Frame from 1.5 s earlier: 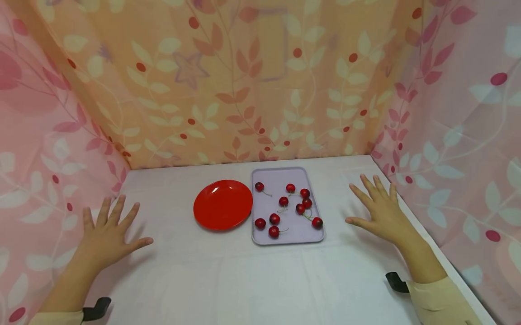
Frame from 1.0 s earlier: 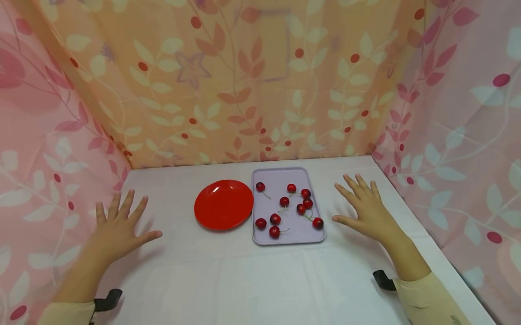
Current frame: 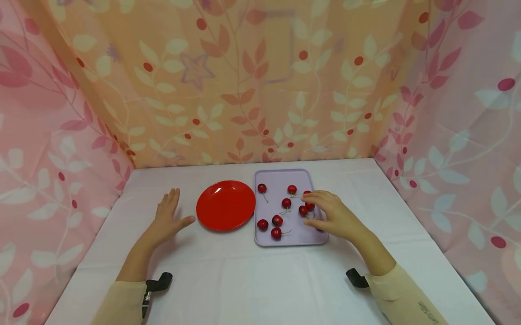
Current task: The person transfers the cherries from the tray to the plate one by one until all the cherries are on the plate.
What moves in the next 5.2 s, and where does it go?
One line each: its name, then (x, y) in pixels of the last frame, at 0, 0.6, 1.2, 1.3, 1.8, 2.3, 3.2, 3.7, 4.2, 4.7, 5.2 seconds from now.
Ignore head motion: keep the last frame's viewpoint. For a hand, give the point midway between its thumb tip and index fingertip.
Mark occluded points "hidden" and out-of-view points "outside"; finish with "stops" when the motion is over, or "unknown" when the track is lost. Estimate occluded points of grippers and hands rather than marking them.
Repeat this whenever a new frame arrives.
red cherry with stem: (276, 234) (276, 234) (276, 234) (276, 234) (276, 234) (276, 234) (275, 225) (264, 203) (245, 192) (229, 191) (220, 193)
left hand: (183, 204) (194, 206) (199, 212) (200, 213) (205, 215) (204, 215) unknown
right hand: (302, 213) (292, 218) (288, 226) (289, 227) (289, 233) (289, 235) (289, 226) (279, 202) (258, 190) (241, 188) (230, 192)

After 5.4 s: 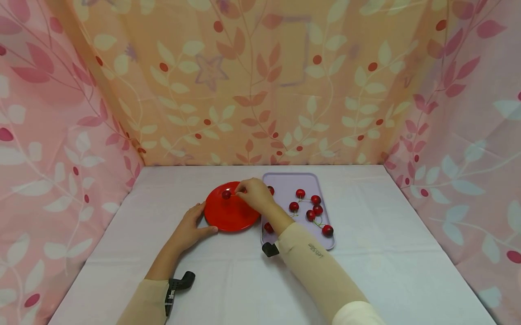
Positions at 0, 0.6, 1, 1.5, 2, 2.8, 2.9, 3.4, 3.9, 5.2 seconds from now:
right hand: (235, 194) (232, 199) (234, 197) (243, 194) (255, 198) (287, 211) (290, 213) (298, 216) stops

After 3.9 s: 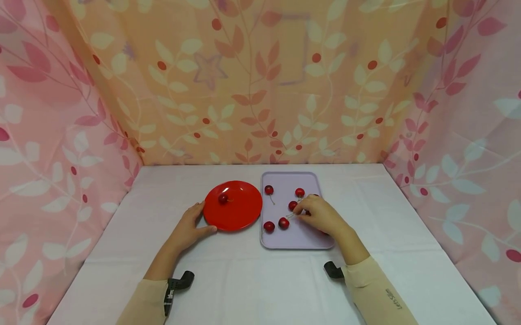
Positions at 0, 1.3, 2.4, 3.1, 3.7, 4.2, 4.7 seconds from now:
red cherry with stem: (283, 223) (282, 221) (256, 206) (234, 207) (223, 213) (223, 217) (224, 217)
right hand: (296, 217) (294, 215) (268, 196) (242, 196) (231, 201) stops

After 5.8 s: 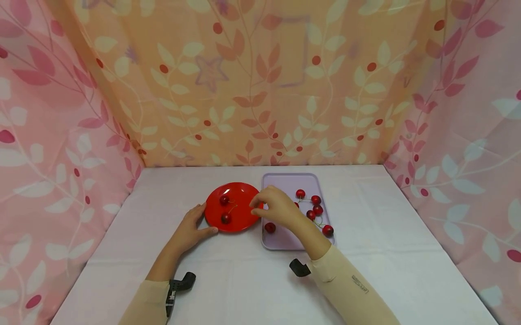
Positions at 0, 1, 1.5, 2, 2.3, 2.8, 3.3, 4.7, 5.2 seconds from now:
red cherry with stem: (269, 227) (269, 227) (269, 227) (269, 223) (268, 223) (271, 221) (273, 220) (263, 209) (253, 202)
right hand: (250, 212) (264, 236) (261, 239) (263, 239) (269, 236) (275, 229) (273, 226) (263, 204) (252, 196)

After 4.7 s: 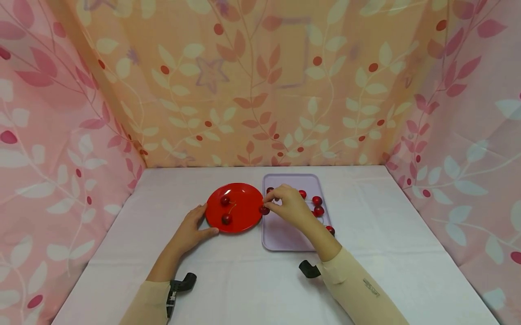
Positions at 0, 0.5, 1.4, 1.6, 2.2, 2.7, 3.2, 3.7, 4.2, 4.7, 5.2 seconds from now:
red cherry with stem: (264, 209) (254, 203) (242, 211) (241, 214) (241, 216) (245, 212) stops
right hand: (264, 204) (252, 197) (239, 206) (238, 209) (238, 209) (242, 202) (252, 203) (264, 209) (274, 215) (282, 214) (288, 214)

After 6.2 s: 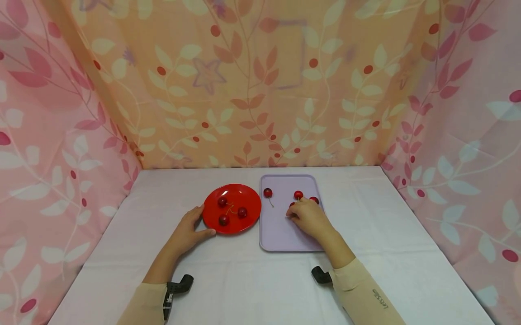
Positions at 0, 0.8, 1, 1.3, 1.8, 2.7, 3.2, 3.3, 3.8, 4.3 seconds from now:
red cherry with stem: (292, 207) (297, 213) (297, 211) (291, 210) (283, 205) (260, 193) (247, 190) (244, 191) (237, 196) (232, 202)
right hand: (289, 218) (294, 209) (296, 207) (296, 204) (293, 201) (272, 189) (257, 185) (255, 185) (246, 191) (241, 198)

